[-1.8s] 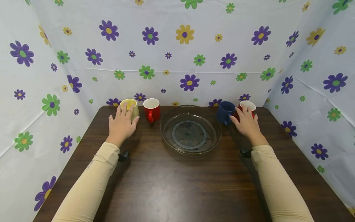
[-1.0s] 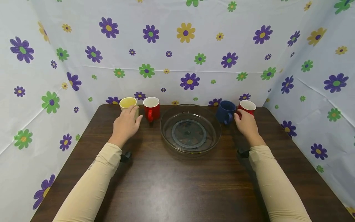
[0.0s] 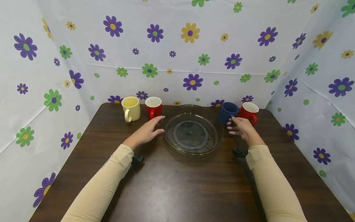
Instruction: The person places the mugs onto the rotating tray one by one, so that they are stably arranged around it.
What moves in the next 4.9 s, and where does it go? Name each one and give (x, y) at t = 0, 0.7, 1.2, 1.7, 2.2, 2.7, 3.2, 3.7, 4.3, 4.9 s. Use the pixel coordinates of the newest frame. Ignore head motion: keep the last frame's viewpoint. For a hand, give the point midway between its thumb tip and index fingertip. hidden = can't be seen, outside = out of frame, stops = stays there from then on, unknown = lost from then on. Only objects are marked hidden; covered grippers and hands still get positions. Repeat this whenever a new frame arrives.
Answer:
blue mug: (228, 113) (227, 112) (227, 111) (228, 110) (228, 105) (223, 101) (215, 101) (208, 104) (200, 106) (191, 109)
right hand: (232, 119) (232, 119) (232, 118) (235, 116) (235, 112) (233, 108) (228, 108) (222, 109) (214, 110) (205, 111)

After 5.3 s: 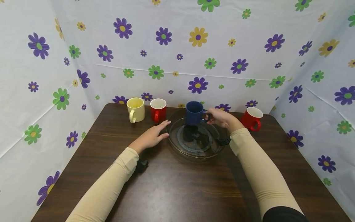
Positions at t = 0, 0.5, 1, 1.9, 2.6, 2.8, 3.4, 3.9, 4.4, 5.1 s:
right hand: (207, 115) (204, 117) (204, 117) (205, 116) (210, 113) (219, 112) (257, 112) (257, 122) stops

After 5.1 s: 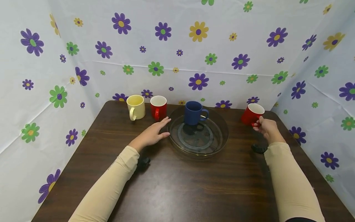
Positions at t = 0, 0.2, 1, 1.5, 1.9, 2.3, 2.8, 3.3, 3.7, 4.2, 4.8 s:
red mug with white inside: (252, 114) (252, 114) (249, 108) (247, 106) (243, 105) (238, 106) (229, 110) (223, 112) (218, 115) (214, 121) (212, 125)
right hand: (259, 119) (258, 118) (255, 114) (255, 112) (253, 111) (247, 113) (237, 117) (231, 120) (225, 124) (220, 128) (218, 131)

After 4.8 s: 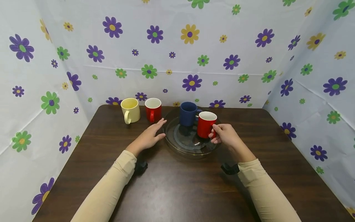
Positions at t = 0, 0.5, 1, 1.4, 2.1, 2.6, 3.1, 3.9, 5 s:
right hand: (212, 130) (212, 133) (210, 136) (208, 135) (208, 133) (208, 133) (206, 108) (185, 106) (196, 107)

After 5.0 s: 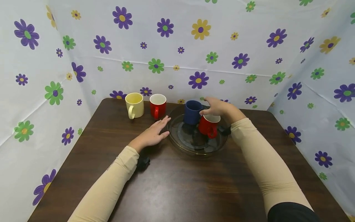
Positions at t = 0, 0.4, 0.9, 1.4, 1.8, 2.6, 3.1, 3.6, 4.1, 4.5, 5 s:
right hand: (203, 106) (210, 115) (211, 115) (220, 112) (225, 124) stops

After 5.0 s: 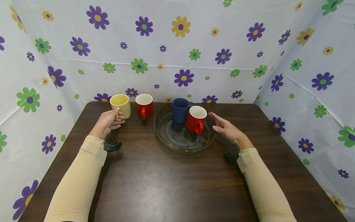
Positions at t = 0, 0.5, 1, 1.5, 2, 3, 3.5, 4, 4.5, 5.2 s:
yellow mug: (121, 107) (121, 106) (121, 107) (119, 107) (120, 106) (132, 105) (149, 109) (170, 116) (177, 121) (182, 129)
left hand: (118, 111) (118, 111) (116, 112) (114, 114) (113, 113) (121, 116) (135, 119) (155, 123) (162, 126) (169, 130)

